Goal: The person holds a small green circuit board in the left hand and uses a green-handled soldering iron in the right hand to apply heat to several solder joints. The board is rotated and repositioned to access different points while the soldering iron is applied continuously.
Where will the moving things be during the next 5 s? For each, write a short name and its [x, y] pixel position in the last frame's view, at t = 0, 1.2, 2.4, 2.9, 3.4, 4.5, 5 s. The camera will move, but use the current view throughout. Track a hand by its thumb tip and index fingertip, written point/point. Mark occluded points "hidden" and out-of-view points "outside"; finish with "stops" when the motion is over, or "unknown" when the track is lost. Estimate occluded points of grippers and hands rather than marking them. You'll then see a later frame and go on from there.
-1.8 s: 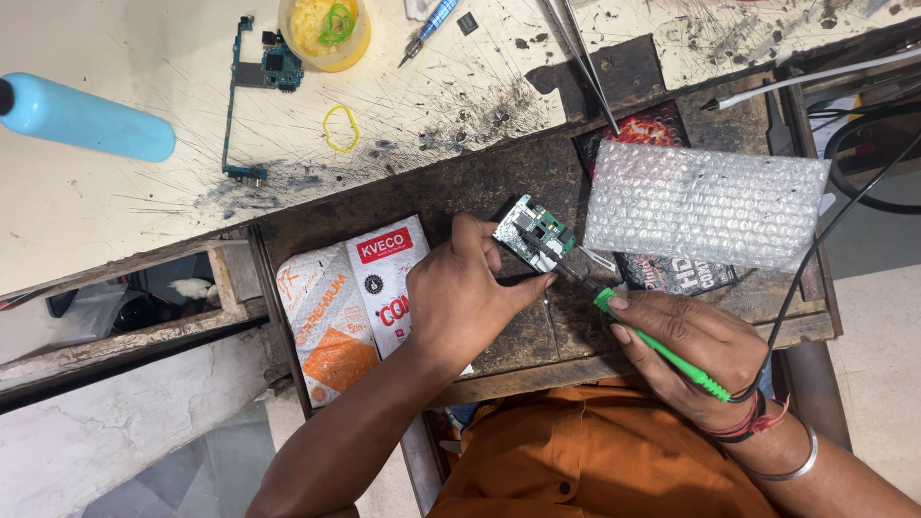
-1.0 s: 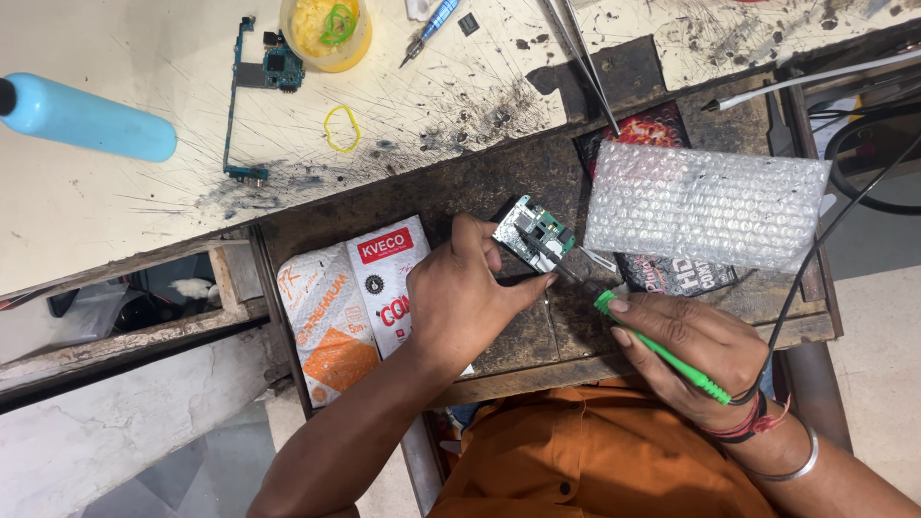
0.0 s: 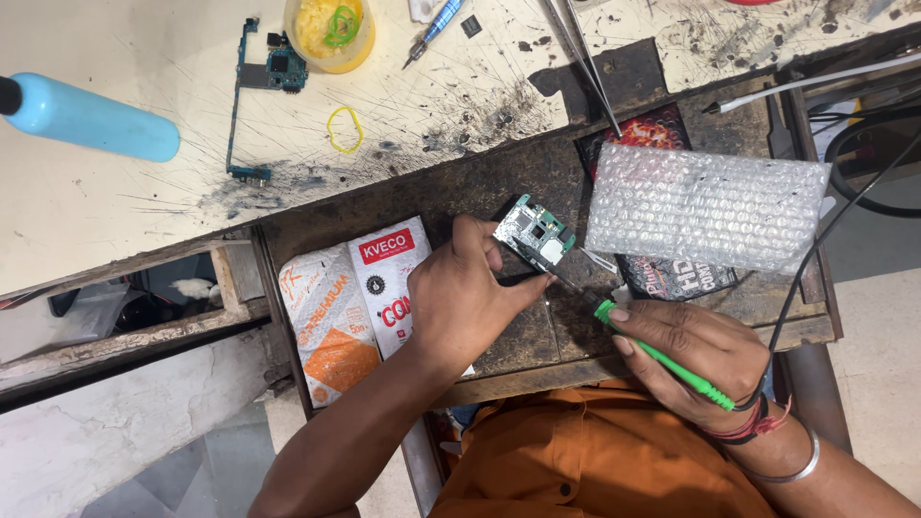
small green circuit board: [535, 235] [539, 232] [545, 226] [550, 229] [563, 221] [533, 251] [540, 240]
green-handled soldering iron: [632, 334] [641, 330] [692, 280] [700, 256] [708, 235] [725, 277] [742, 272]
left hand: [545, 284]/[489, 240] [548, 283]/[488, 235] [525, 239]/[505, 226] [541, 254]/[529, 206] [559, 260]/[549, 177] [512, 223]/[518, 183] [523, 278]/[566, 190]
right hand: [622, 333]/[622, 311] [632, 328]/[631, 310] [697, 271]/[695, 249] unknown

